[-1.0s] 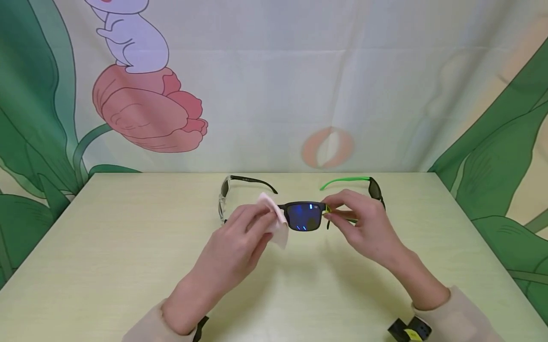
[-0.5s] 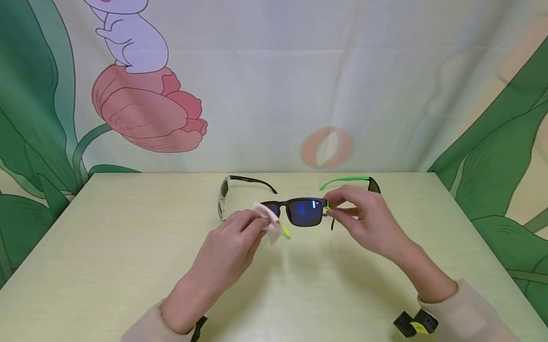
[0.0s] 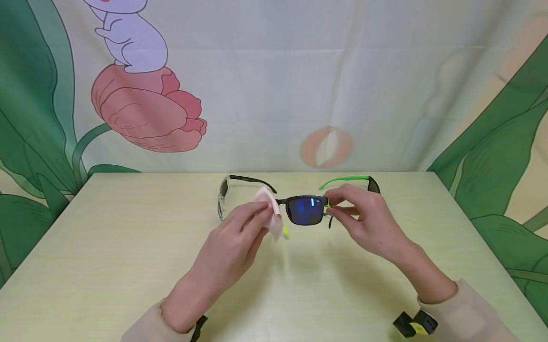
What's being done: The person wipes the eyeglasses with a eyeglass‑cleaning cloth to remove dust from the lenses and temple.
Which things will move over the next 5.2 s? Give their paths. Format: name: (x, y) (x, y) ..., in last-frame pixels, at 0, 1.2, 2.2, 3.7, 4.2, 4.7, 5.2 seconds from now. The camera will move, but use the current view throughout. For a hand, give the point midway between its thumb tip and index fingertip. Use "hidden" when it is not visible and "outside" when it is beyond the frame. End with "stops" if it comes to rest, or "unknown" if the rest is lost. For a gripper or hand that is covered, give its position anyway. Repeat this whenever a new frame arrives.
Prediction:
black sunglasses with neon yellow temples: (283, 202) (282, 201) (281, 224) (290, 234) (294, 236) (293, 230) (293, 228)
pale pink cleaning cloth: (271, 209) (270, 209) (269, 213) (282, 233) (284, 233) (282, 231) (283, 228)
left hand: (264, 216) (263, 215) (261, 214) (270, 230) (270, 231) (267, 229) (265, 228)
right hand: (315, 205) (313, 204) (311, 211) (311, 210) (304, 214) (301, 216) (300, 218)

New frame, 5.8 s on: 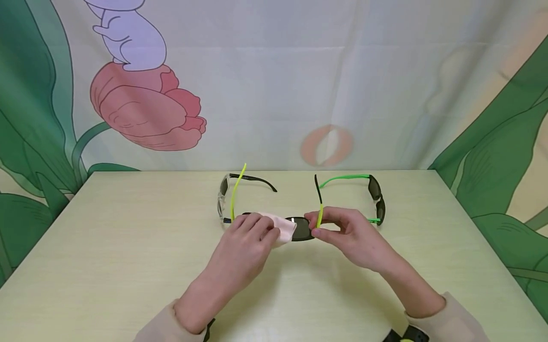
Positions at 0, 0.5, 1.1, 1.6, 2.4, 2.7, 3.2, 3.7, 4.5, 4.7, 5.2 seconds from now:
black sunglasses with neon yellow temples: (292, 228) (287, 225) (278, 224) (267, 224) (260, 224) (260, 222) (269, 225) (265, 227) (273, 224) (284, 222) (285, 221)
pale pink cleaning cloth: (283, 228) (283, 228) (290, 224) (291, 223) (292, 222) (293, 222) (294, 233) (294, 229) (297, 236) (288, 226) (275, 219)
left hand: (265, 227) (268, 227) (279, 225) (280, 226) (284, 226) (285, 225) (284, 232) (287, 230) (284, 231) (275, 224) (265, 222)
right hand: (302, 225) (299, 222) (296, 216) (296, 216) (292, 217) (294, 216) (294, 219) (293, 221) (298, 217) (303, 212) (308, 210)

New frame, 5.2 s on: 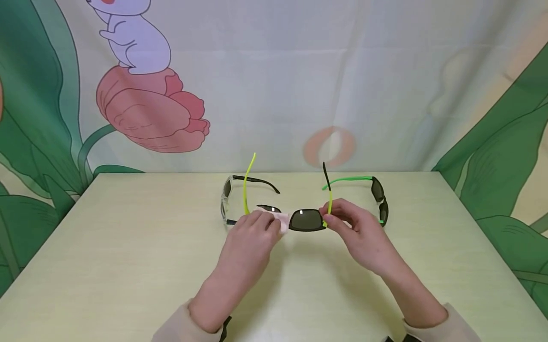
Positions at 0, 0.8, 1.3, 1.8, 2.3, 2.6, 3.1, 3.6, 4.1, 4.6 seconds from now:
black sunglasses with neon yellow temples: (288, 222) (285, 224) (285, 226) (283, 232) (286, 231) (288, 230) (292, 234) (307, 242) (318, 247) (326, 235)
pale pink cleaning cloth: (278, 220) (276, 220) (277, 227) (275, 226) (280, 235) (281, 233) (285, 235) (293, 249) (298, 259) (308, 259)
left hand: (268, 223) (259, 223) (259, 228) (256, 229) (263, 231) (262, 231) (264, 234) (270, 246) (277, 252) (285, 249)
right hand: (311, 212) (308, 215) (307, 216) (305, 223) (308, 219) (309, 217) (312, 215) (317, 207) (319, 206) (323, 191)

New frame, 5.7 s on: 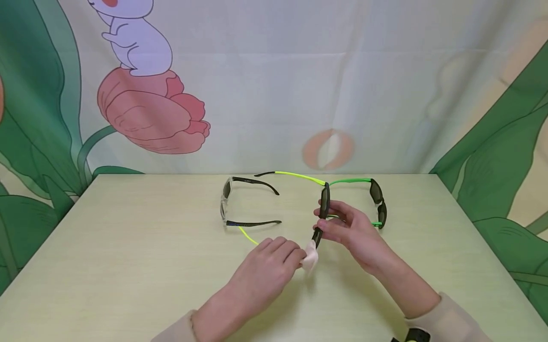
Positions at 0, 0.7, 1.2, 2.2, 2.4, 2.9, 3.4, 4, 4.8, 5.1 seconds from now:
black sunglasses with neon yellow temples: (320, 224) (330, 223) (337, 225) (318, 226) (317, 227) (324, 227) (334, 226) (329, 227) (323, 230) (330, 227)
pale pink cleaning cloth: (310, 257) (296, 260) (282, 259) (302, 266) (302, 267) (294, 266) (281, 262) (284, 265) (302, 272) (290, 268)
left hand: (291, 249) (274, 250) (266, 252) (284, 258) (285, 258) (278, 258) (267, 255) (273, 258) (288, 261) (278, 259)
right hand: (307, 209) (315, 207) (321, 208) (305, 210) (303, 211) (309, 212) (318, 210) (314, 211) (308, 214) (315, 211)

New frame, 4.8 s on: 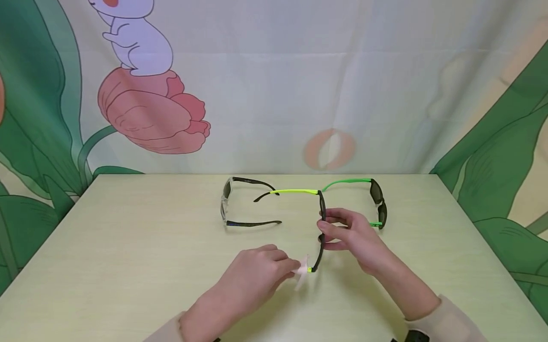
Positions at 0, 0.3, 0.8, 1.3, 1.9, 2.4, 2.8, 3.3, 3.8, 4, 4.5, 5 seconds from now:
black sunglasses with neon yellow temples: (323, 230) (330, 227) (341, 226) (342, 235) (332, 242) (317, 249) (309, 255) (307, 257) (317, 247) (321, 242) (319, 246) (309, 252)
pale pink cleaning cloth: (302, 272) (290, 268) (269, 258) (254, 234) (260, 233) (269, 226) (278, 223) (284, 223) (266, 219) (261, 217) (264, 218) (276, 219)
left hand: (288, 261) (278, 258) (262, 246) (252, 222) (256, 221) (263, 215) (271, 216) (275, 216) (259, 214) (254, 214) (256, 214) (269, 213)
right hand: (309, 214) (315, 211) (325, 209) (324, 217) (315, 224) (299, 231) (291, 236) (290, 238) (300, 226) (304, 223) (302, 225) (292, 232)

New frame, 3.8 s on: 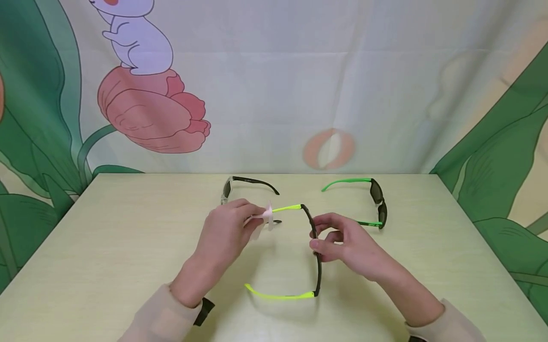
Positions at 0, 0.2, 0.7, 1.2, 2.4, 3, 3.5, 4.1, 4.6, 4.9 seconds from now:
black sunglasses with neon yellow temples: (317, 247) (321, 242) (319, 246) (309, 252) (321, 239) (339, 217) (339, 203) (330, 196) stops
pale pink cleaning cloth: (266, 219) (261, 217) (264, 217) (276, 218) (262, 213) (242, 225) (246, 233) (256, 244) (263, 252) (266, 255)
left hand: (259, 214) (254, 213) (256, 213) (269, 213) (255, 209) (238, 216) (243, 225) (252, 237) (256, 246) (257, 249)
right hand: (300, 226) (305, 223) (302, 225) (292, 231) (305, 220) (323, 203) (322, 195) (316, 187) stops

